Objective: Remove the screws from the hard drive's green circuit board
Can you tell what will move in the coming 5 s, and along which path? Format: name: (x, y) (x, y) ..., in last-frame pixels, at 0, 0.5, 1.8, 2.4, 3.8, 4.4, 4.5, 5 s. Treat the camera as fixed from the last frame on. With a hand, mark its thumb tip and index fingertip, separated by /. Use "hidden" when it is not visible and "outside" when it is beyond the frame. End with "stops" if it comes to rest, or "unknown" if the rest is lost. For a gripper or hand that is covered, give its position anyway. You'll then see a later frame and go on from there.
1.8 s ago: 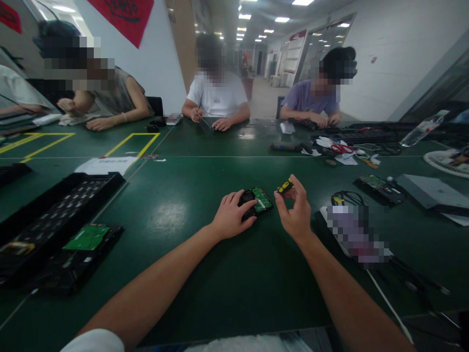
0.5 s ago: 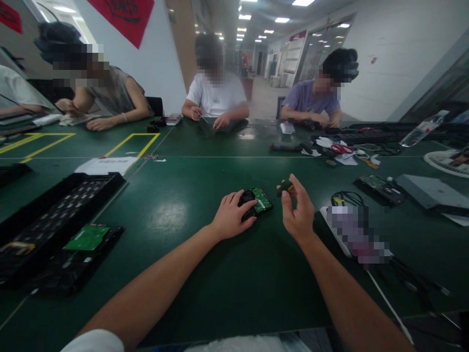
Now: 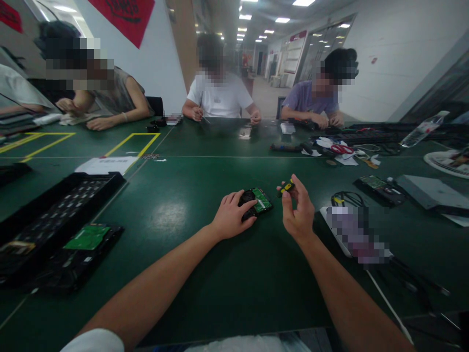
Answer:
right hand: (285, 194)/(293, 175) (284, 194)/(293, 175) (282, 195)/(291, 177) (277, 196)/(291, 175) stops

